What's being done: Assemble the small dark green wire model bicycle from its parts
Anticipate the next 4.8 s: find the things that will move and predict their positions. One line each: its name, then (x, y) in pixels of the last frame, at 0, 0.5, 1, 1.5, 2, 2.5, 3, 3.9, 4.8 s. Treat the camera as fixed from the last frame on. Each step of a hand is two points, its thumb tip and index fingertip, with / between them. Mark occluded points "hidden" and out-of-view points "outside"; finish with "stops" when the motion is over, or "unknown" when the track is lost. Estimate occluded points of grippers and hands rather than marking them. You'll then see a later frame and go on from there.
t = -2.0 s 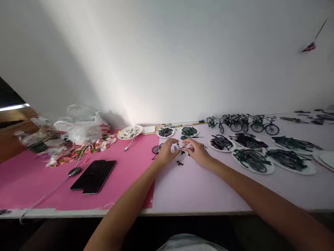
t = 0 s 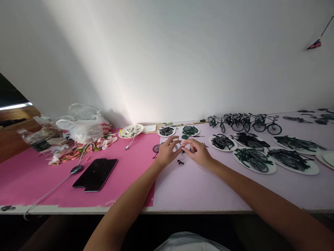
small dark bicycle part: (181, 144) (181, 144) (181, 145) (181, 145) (181, 145) (174, 142) stops
left hand: (181, 147)/(180, 143) (181, 147)/(180, 143) (182, 148)/(180, 144) (181, 148)/(180, 144) (182, 148)/(181, 144) (177, 145)/(175, 140) stops
right hand: (184, 148)/(183, 145) (184, 148)/(182, 146) (183, 149)/(182, 148) (182, 149)/(183, 149) (182, 148)/(183, 150) (184, 153)/(181, 153) (178, 155)/(176, 151) (178, 155)/(175, 157) (182, 155)/(178, 158)

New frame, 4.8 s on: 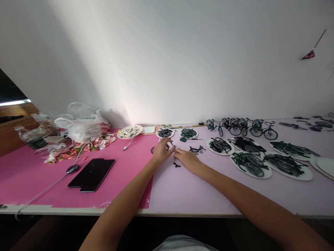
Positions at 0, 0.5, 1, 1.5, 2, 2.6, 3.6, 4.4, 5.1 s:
small dark bicycle part: (172, 144) (174, 145) (178, 148) (178, 148) (178, 148) (179, 149) (181, 149) (180, 147) (180, 146)
left hand: (174, 147)/(172, 143) (176, 148)/(175, 144) (179, 151)/(179, 147) (179, 151)/(178, 147) (179, 150)/(177, 147) (180, 151)/(176, 149) (182, 151)/(176, 148) (180, 149)/(177, 150) (181, 148)/(178, 149)
right hand: (180, 158)/(176, 160) (182, 150)/(180, 152) (183, 149)/(180, 150) (182, 149)/(180, 150) (181, 149)/(180, 149) (181, 148)/(180, 148) (183, 146)/(182, 148) (181, 147)/(179, 146) (181, 146)/(180, 147)

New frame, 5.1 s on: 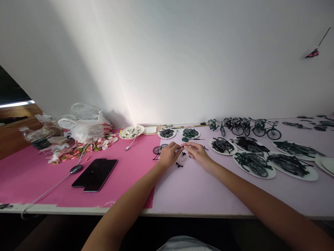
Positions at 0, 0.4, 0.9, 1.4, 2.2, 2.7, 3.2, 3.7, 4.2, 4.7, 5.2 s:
left hand: (183, 148)/(180, 149) (183, 149)/(181, 150) (183, 149)/(180, 150) (183, 149)/(180, 150) (182, 148)/(179, 150) (182, 149)/(180, 151) (181, 149)/(180, 151) (182, 148)/(183, 148) (184, 149)/(183, 145) (185, 147)/(185, 155) (187, 145)/(185, 154)

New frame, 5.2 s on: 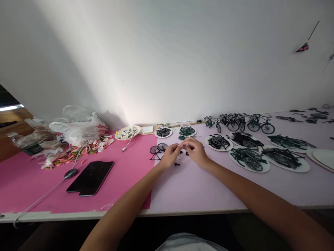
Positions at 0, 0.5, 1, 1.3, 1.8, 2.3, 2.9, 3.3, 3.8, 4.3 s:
left hand: (183, 144)/(182, 152) (183, 145)/(181, 154) (183, 145)/(183, 153) (176, 141)/(182, 152) (171, 141)/(182, 152) unknown

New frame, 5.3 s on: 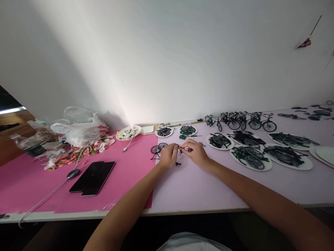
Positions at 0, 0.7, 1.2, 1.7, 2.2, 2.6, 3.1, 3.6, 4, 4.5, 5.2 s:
left hand: (177, 145)/(180, 150) (176, 145)/(181, 152) (181, 146)/(182, 150) (183, 144)/(181, 148) (184, 144)/(182, 147) (184, 144)/(181, 148) (184, 145)/(180, 149) (181, 148)/(181, 147) (181, 147)/(181, 146) (179, 146)/(181, 146) (182, 146)/(182, 153)

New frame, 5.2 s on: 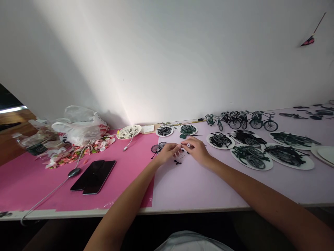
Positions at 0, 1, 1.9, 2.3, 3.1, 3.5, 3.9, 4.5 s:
small dark bicycle part: (180, 146) (171, 140) (174, 139) stops
left hand: (182, 146)/(183, 152) (173, 140)/(171, 140) (177, 140)/(175, 141) (178, 140)/(176, 142) (177, 140)/(179, 142) (177, 140)/(178, 143) (178, 141)/(178, 144) (179, 141)/(177, 146)
right hand: (183, 145)/(181, 145) (183, 151)/(182, 150) (184, 150)/(182, 151) (184, 150)/(182, 152) (185, 150)/(180, 152) (184, 150)/(181, 153) (184, 151)/(182, 153) (188, 151)/(183, 152)

